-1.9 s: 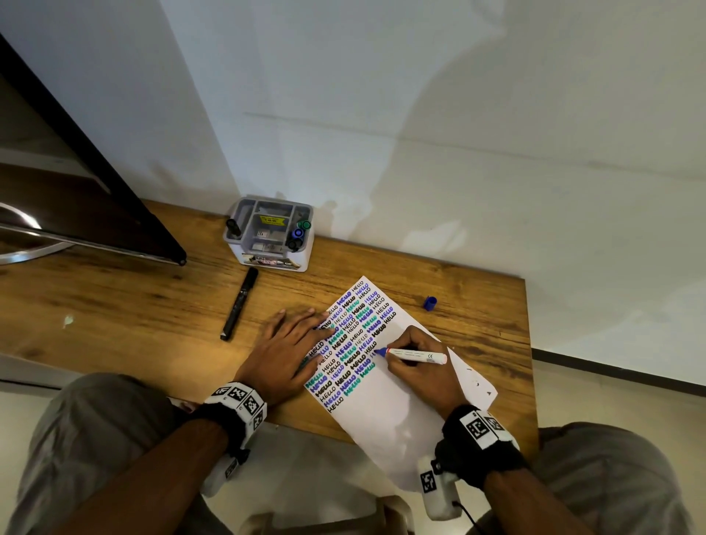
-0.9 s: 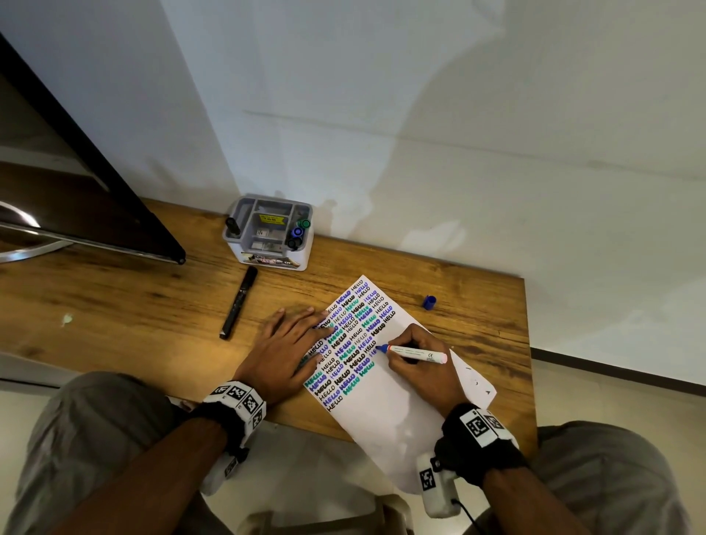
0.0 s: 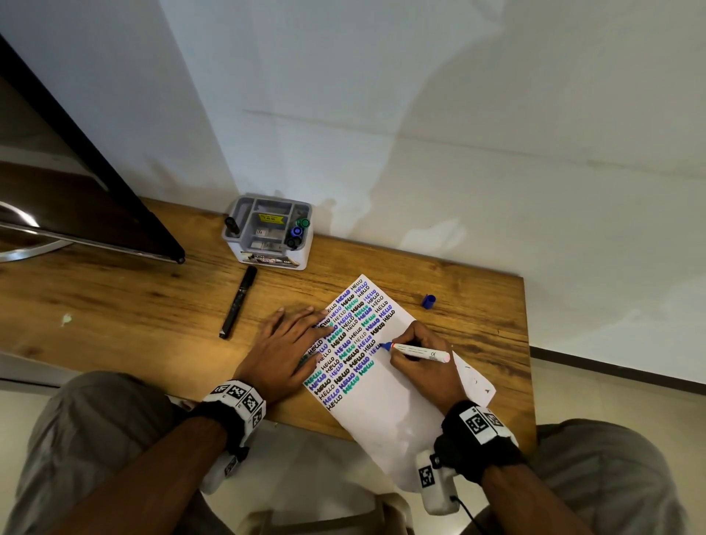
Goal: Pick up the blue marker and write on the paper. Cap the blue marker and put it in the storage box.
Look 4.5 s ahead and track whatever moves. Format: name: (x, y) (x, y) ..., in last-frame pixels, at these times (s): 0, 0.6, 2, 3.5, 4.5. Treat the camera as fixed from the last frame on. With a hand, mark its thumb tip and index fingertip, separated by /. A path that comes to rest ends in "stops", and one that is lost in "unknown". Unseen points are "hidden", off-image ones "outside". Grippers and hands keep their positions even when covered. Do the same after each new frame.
white marker with blue tip: (416, 352) (472, 320) (356, 364) (324, 365) (259, 191)
blue marker cap: (428, 301) (429, 301) (313, 359) (296, 359) (278, 173)
left hand: (320, 353)/(330, 328) (320, 353)/(330, 328) (319, 374)/(320, 359) (301, 373)/(307, 358) (245, 318)/(233, 288)
right hand: (393, 354)/(399, 350) (445, 303)/(442, 301) (313, 366)/(326, 338) (331, 366)/(327, 364) (261, 189)/(253, 186)

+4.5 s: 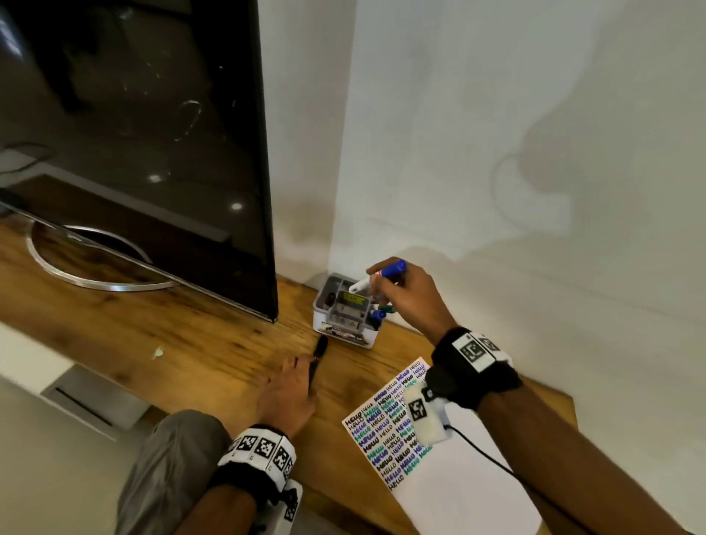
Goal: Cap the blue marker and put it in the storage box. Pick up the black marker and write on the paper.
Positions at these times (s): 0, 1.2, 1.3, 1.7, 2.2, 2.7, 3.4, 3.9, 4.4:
white marker with blue tip: (373, 279) (326, 296) stops
blue marker cap: (394, 269) (324, 290) stops
black marker: (316, 360) (392, 389) (410, 414) (407, 432) (404, 427) (425, 412) (507, 391) (539, 399) (480, 444)
black marker cap: (321, 345) (407, 369) (430, 398) (397, 428) (385, 414) (396, 416) (491, 398) stops
left hand: (318, 385)/(311, 354) (375, 421)/(381, 377) (387, 444)/(394, 388) (391, 426)/(405, 409) (380, 418)/(385, 412) (390, 427)/(389, 414) (384, 431)/(391, 400) stops
right hand: (376, 278)/(370, 274) (410, 399)/(405, 396) (413, 399)/(407, 394) (399, 432)/(387, 422) (386, 431)/(387, 418) (397, 422)/(403, 408) (485, 401)/(493, 398) (544, 400)/(528, 385) (461, 433)/(455, 423)

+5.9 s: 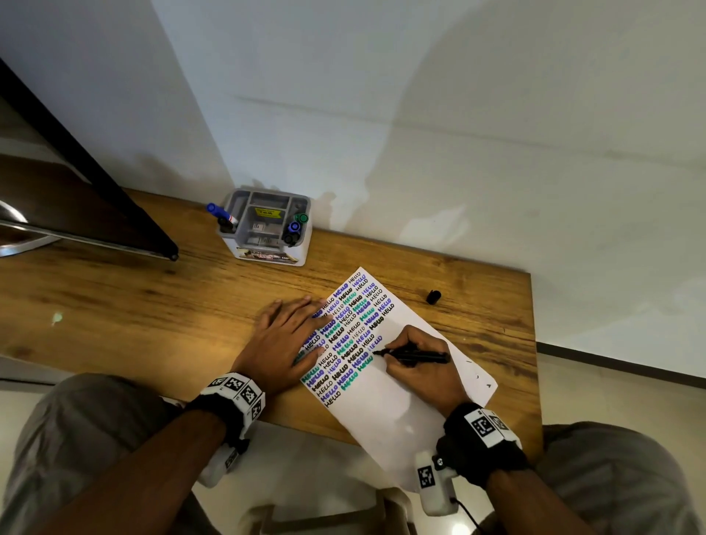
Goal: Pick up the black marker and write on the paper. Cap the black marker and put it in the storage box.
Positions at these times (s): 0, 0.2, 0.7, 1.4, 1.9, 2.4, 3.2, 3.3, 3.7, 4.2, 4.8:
black marker: (414, 355) (415, 355) (417, 353) (418, 351) (420, 350) (422, 350) (487, 301) (464, 297) (433, 311) (368, 376) (383, 370)
black marker cap: (434, 297) (434, 297) (434, 297) (434, 297) (434, 297) (434, 297) (434, 297) (434, 297) (407, 305) (319, 375) (312, 368)
left hand: (322, 346)/(330, 317) (322, 346)/(329, 316) (322, 346)/(329, 316) (323, 347)/(329, 317) (323, 346)/(329, 316) (322, 347)/(329, 316) (322, 347)/(331, 318) (323, 347)/(331, 318) (322, 338)/(321, 298) (320, 392)/(317, 370) (311, 387)/(308, 364)
right hand: (387, 358)/(391, 353) (388, 357)/(392, 352) (390, 356)/(394, 353) (391, 352)/(395, 350) (392, 352)/(396, 348) (395, 352)/(400, 349) (461, 287)/(466, 273) (432, 303)/(447, 273) (403, 313)/(407, 288) (324, 382)/(332, 348) (357, 374)/(360, 366)

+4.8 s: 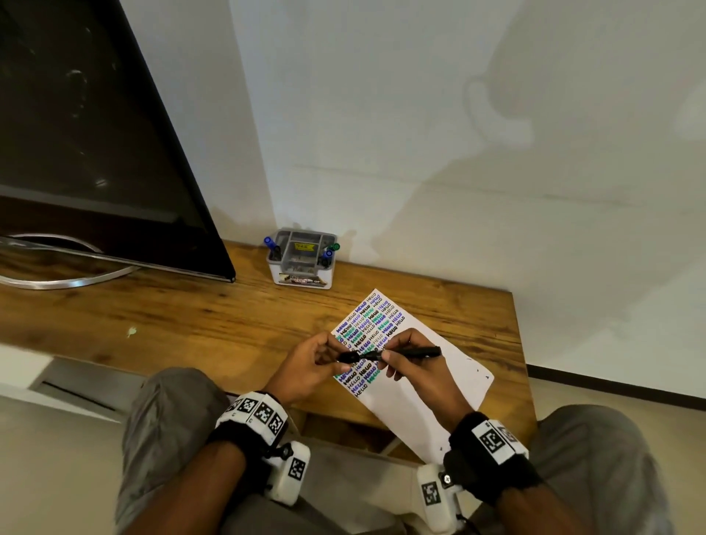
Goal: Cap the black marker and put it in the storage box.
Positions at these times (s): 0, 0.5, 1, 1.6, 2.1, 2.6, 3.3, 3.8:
black marker: (404, 353) (374, 359) (363, 362) (364, 299) (291, 222) (278, 249) stops
black marker cap: (347, 357) (349, 356) (348, 354) (341, 280) (280, 231) hidden hidden hidden
white paper with handwriting: (407, 370) (407, 370) (407, 370) (407, 370) (407, 370) (407, 370) (408, 356) (404, 347)
left hand: (348, 371)/(344, 355) (346, 366)/(345, 351) (339, 357)/(340, 349) (321, 334)/(316, 309) (325, 357)/(307, 311) (325, 356)/(307, 312) (353, 395)/(358, 346) (361, 398)/(360, 357)
right hand: (386, 353)/(387, 348) (390, 358)/(381, 350) (371, 361)/(364, 367) (352, 297)/(359, 296) (291, 221)/(283, 218) (322, 247)/(312, 241) (409, 391)/(415, 347) (404, 391)/(413, 350)

